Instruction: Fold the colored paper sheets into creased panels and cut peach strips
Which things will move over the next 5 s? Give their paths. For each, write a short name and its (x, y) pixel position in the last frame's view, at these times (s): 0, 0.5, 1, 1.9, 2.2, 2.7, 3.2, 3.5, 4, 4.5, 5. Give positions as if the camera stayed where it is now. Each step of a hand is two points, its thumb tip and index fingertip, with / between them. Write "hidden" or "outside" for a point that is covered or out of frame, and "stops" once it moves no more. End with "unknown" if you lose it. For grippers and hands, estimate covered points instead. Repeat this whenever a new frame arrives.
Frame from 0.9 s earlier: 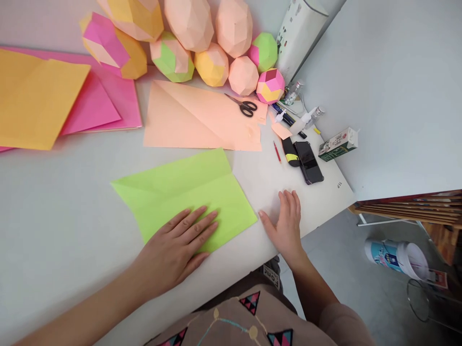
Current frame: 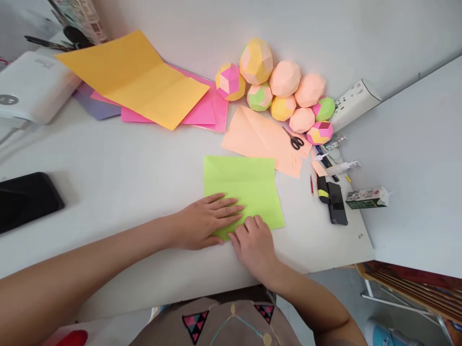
lime green paper sheet: (242, 194) (256, 188) (252, 187) (255, 191) (253, 189) (254, 187) (254, 187) (255, 190) (256, 191) (259, 189) (257, 197)
left hand: (226, 239)/(245, 218) (224, 217)/(230, 216) (218, 214)/(236, 206) (208, 211)/(235, 207) (206, 211)/(235, 205) (216, 212)/(237, 202) (214, 212)/(237, 202) (214, 212)/(238, 203) (214, 213)/(238, 205) (218, 218)/(238, 191) (231, 226)/(229, 177)
right hand: (232, 231)/(239, 236) (249, 232)/(239, 229) (233, 221)/(220, 220) (292, 238)/(284, 236) (232, 231)/(222, 225) (231, 221)/(219, 220) (269, 229)/(256, 227) (292, 235)/(279, 233) (298, 239)/(289, 237) (249, 211)/(251, 186) (277, 207)/(282, 203)

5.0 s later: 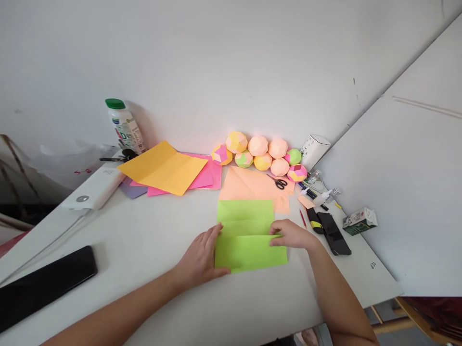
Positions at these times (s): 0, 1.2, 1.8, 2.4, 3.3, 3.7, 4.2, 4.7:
lime green paper sheet: (248, 236) (249, 247) (227, 249) (228, 254) (226, 254) (229, 252) (227, 251) (221, 245)
left hand: (230, 271)/(221, 223) (236, 320)/(253, 286) (241, 331)/(257, 283) (245, 327)/(260, 282) unknown
right hand: (269, 243)/(272, 238) (299, 234)/(292, 239) (273, 225)/(271, 215) (265, 230)/(273, 211) (267, 236)/(272, 209) (265, 234)/(269, 212) (261, 254)/(253, 227) (264, 236)/(262, 217)

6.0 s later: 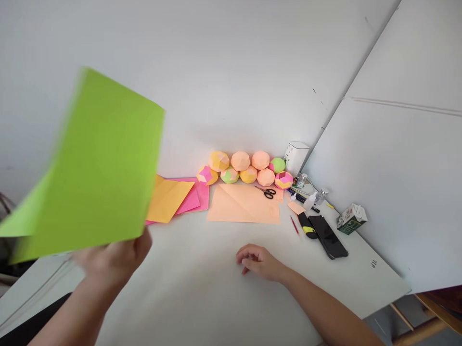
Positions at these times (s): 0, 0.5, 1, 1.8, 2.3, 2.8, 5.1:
lime green paper sheet: (97, 168) (154, 198) stops
peach paper sheet: (244, 204) (244, 204) (243, 203) (269, 153) (223, 254) (230, 278) (230, 278)
left hand: (122, 243)/(131, 241) (171, 219)/(174, 216) (203, 232)/(212, 228) (202, 221)/(205, 219) (185, 209)/(195, 212) (196, 213)/(199, 208) unknown
right hand: (242, 261)/(238, 262) (245, 250)/(239, 247) (250, 219)/(244, 219) (275, 200)/(269, 196) (260, 262)/(251, 269) (264, 272)/(258, 270) (219, 171)/(216, 160)

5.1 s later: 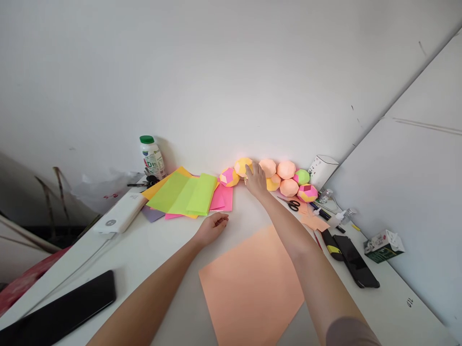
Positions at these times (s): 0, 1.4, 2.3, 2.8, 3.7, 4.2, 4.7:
peach paper sheet: (253, 286) (265, 289) (260, 279) (274, 275) (263, 261) (262, 259) (264, 264)
right hand: (248, 177)/(246, 166) (252, 299)/(247, 273) (315, 297)/(316, 309) (310, 305)/(302, 309) (296, 301)/(286, 290) (271, 275)/(258, 271) (266, 279)/(253, 272)

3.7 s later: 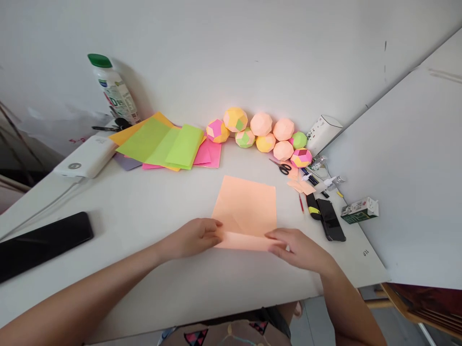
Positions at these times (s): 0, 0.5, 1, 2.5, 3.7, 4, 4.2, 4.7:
left hand: (223, 237)/(220, 244) (219, 228)/(223, 209) (236, 276)/(244, 240) unknown
right hand: (271, 247)/(263, 239) (252, 227)/(240, 222) (246, 229)/(235, 222) (227, 216)/(218, 216) (225, 218)/(219, 217) (228, 217)/(217, 214) (224, 218)/(222, 219) (226, 218)/(217, 214)

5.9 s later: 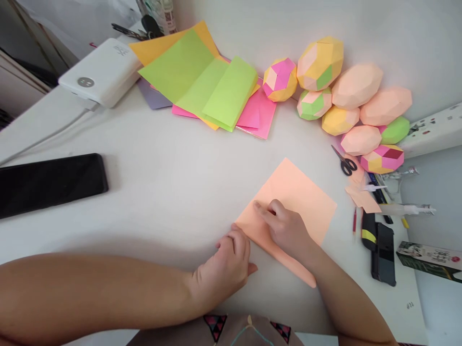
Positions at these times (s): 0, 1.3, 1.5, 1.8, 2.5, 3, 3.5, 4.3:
peach paper sheet: (288, 217) (292, 220) (292, 220) (292, 222) (297, 225) (296, 224) (296, 225) (274, 238)
left hand: (254, 258)/(242, 230) (240, 216)/(241, 210) (237, 219)/(253, 205) (236, 219)/(253, 206) (237, 222)/(249, 208) (239, 222)/(250, 207) (240, 223)/(248, 208) (242, 267)/(231, 262)
right hand: (262, 209)/(273, 223) (261, 211)/(271, 222) (263, 214)/(263, 222) (265, 218)/(256, 209) (234, 256)/(239, 230) (247, 243)/(243, 236) (255, 250)/(251, 246) (318, 285)/(322, 271)

